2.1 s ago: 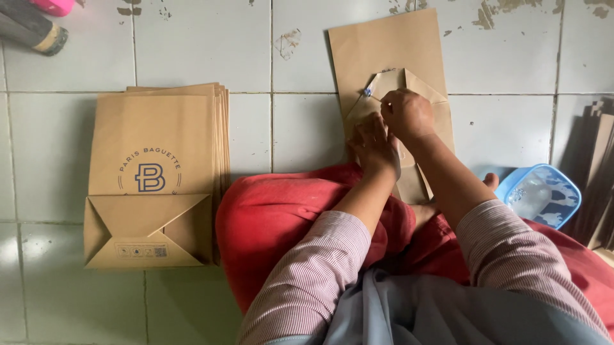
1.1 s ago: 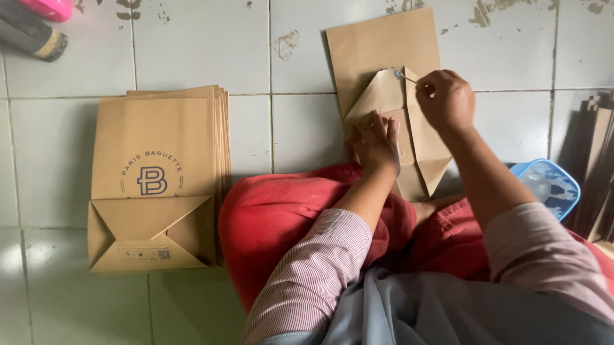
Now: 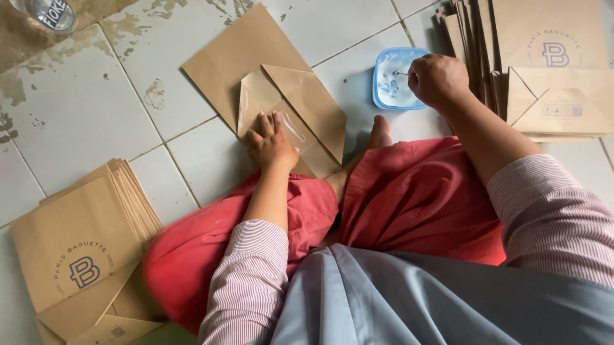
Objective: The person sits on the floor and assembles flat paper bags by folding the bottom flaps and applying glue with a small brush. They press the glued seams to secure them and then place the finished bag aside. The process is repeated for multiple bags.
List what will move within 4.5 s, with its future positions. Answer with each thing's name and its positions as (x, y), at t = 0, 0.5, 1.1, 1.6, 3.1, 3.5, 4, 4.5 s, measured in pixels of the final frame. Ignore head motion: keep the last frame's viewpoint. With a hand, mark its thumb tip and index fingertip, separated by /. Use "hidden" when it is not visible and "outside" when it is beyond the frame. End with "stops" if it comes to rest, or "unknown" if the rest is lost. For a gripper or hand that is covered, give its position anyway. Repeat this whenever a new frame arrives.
small glue brush: (406, 74) (405, 79) (314, 76) (270, 71) (272, 68) (297, 71) (302, 66) (266, 78)
left hand: (295, 149)/(273, 113) (294, 149)/(273, 113) (288, 133)/(273, 114) (281, 133)/(275, 114) (283, 135)/(273, 113) (286, 139)/(274, 113) (277, 134)/(271, 114) (281, 136)/(274, 115)
right hand: (415, 72)/(415, 79) (413, 71)/(415, 81) (328, 78)/(327, 75) (280, 73)/(280, 72) (279, 64)/(280, 67) (309, 66)/(307, 72) (313, 64)/(315, 62) (277, 82)/(277, 82)

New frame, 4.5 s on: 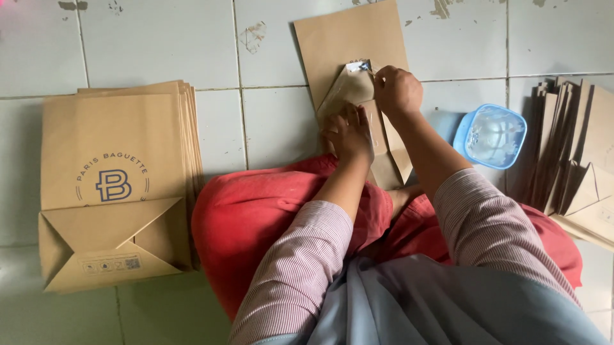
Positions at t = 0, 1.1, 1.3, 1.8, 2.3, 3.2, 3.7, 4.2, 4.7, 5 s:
brown paper bag: (359, 88) (360, 87) (359, 88) (360, 87) (359, 88) (360, 80) (380, 71) (386, 82) (388, 86) (387, 87)
small glue brush: (371, 72) (411, 79) (422, 91) (388, 65) (377, 67) (385, 73) (419, 139) (388, 140) (403, 143) (423, 147)
left hand: (360, 133)/(361, 110) (360, 131)/(362, 109) (361, 131)/(362, 108) (362, 137)/(362, 109) (364, 136)/(362, 109) (359, 128)/(362, 98) (367, 137)/(364, 125) stops
right hand: (380, 81)/(378, 80) (427, 84)/(431, 94) (441, 94)/(435, 99) (409, 66)/(399, 70) (396, 68)/(389, 75) (399, 75)/(395, 80) (434, 141)/(433, 137) (400, 141)/(403, 145) (417, 142)/(418, 147) (439, 146)/(431, 146)

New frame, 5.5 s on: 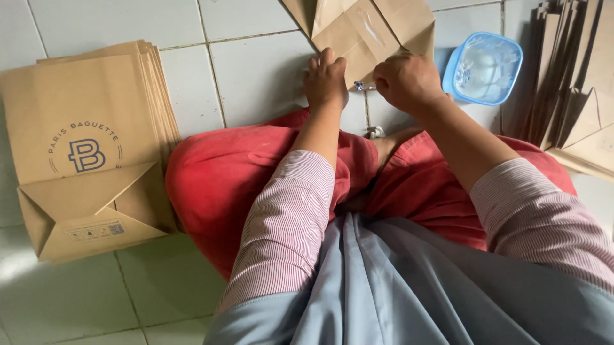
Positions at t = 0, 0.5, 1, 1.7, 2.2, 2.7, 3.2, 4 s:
small glue brush: (369, 85) (367, 87) (391, 91) (404, 89) (402, 89) (400, 92) (363, 88) (415, 84)
left hand: (331, 77)/(341, 74) (337, 75)/(342, 72) (335, 70)/(341, 72) (345, 78)/(354, 79) (342, 79)/(358, 74) (339, 82)/(357, 73) (352, 79)/(357, 74) (339, 84)/(356, 74)
right hand: (382, 75)/(380, 80) (377, 76)/(377, 80) (403, 82)/(406, 87) (418, 88)/(413, 91) (412, 90)/(410, 88) (413, 92)/(409, 94) (367, 82)/(368, 84) (425, 72)/(420, 77)

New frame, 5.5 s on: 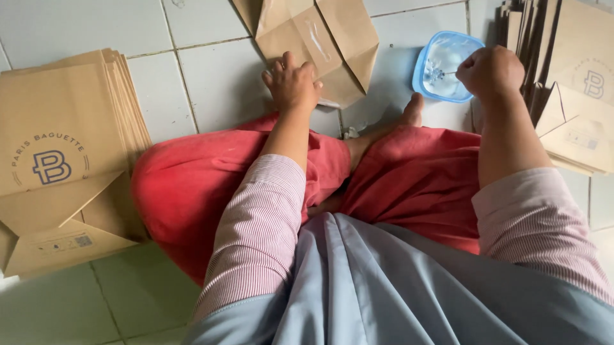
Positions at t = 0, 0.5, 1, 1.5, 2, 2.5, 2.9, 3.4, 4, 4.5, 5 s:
brown paper bag: (309, 34) (309, 37) (309, 35) (311, 39) (312, 38) (311, 38) (312, 39) (323, 41) (327, 29) (326, 23) (337, 27)
small glue brush: (452, 73) (444, 77) (371, 75) (375, 56) (376, 57) (367, 71) (366, 74) (455, 55) hidden hidden (469, 88)
left hand: (320, 84)/(310, 73) (318, 85)/(309, 73) (316, 86)/(308, 71) (317, 87)/(309, 73) (317, 87)/(308, 71) (316, 87)/(308, 71) (315, 84)/(309, 71) (315, 92)/(312, 77) (307, 86)/(312, 80) (300, 57)/(307, 34) (308, 84)/(316, 67)
right hand: (468, 68)/(468, 76) (457, 73)/(457, 85) (387, 75)/(386, 79) (390, 58)/(389, 61) (398, 56)/(397, 60) (385, 73)/(382, 76) (392, 75)/(389, 81) (470, 54)/(472, 63) outside (331, 40)/(340, 37) (315, 63)/(316, 42)

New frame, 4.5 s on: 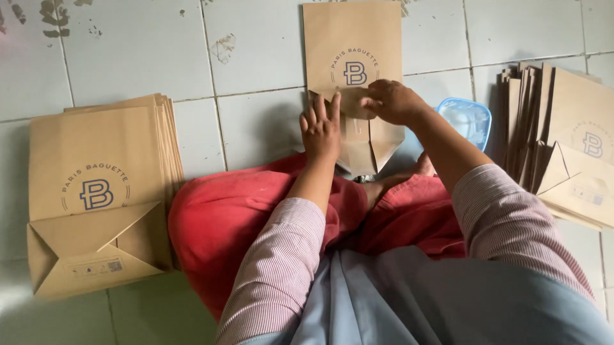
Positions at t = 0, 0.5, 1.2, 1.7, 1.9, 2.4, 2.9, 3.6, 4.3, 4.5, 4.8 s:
brown paper bag: (353, 84) (360, 86) (359, 87) (361, 89) (360, 89) (341, 75) (366, 96) (364, 84) (363, 81) stops
left hand: (328, 111)/(336, 93) (332, 132)/(339, 118) (343, 127)/(337, 104) (350, 127)/(346, 108) (352, 122)/(346, 109) (347, 113)/(332, 101) (350, 109)/(342, 112) (356, 113)/(337, 98) (342, 141)/(353, 116) (342, 141)/(349, 119) (344, 136)/(343, 113)
right hand: (356, 98)/(363, 94) (339, 114)/(341, 97) (373, 112)/(388, 91) (374, 177)/(373, 126) (380, 174)/(371, 140) (386, 174)/(401, 120) (371, 155)/(382, 106) (370, 139)/(368, 98) (342, 152)/(348, 121) (354, 137)/(361, 112) (367, 139)/(370, 130)

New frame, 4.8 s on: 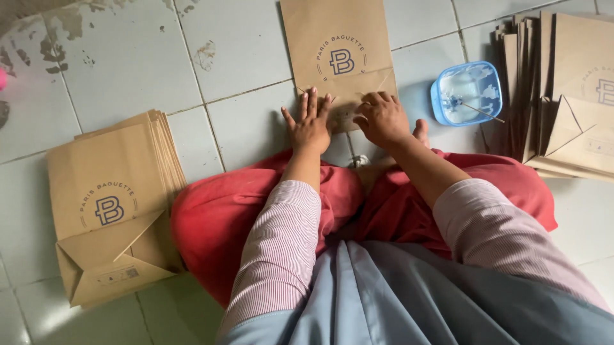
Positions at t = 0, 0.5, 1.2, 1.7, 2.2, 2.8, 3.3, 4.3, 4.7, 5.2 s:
brown paper bag: (341, 60) (340, 65) (338, 61) (335, 61) (333, 60) (329, 61) (329, 62) (334, 60) (331, 61) (328, 62)
small crumpled white rag: (359, 161) (355, 145) (317, 118) (325, 102) (359, 110) (346, 100) (346, 103) (331, 99) (305, 102) (276, 88)
left hand: (331, 123)/(328, 99) (345, 158)/(330, 134) (338, 155)/(334, 151) (339, 154)/(332, 138) (332, 136)/(325, 128) (355, 158)/(355, 137) (357, 144)/(360, 122) (356, 135)/(355, 117) (357, 138)/(356, 130) (349, 140)/(345, 135)
right hand: (357, 122)/(358, 112) (355, 134)/(358, 127) (320, 120)/(318, 117) (327, 100)/(330, 98) (364, 110)/(365, 113) (350, 102)/(355, 103) (354, 100)/(357, 99) (335, 99)/(334, 98) (313, 101)/(314, 99) (283, 89)/(284, 90)

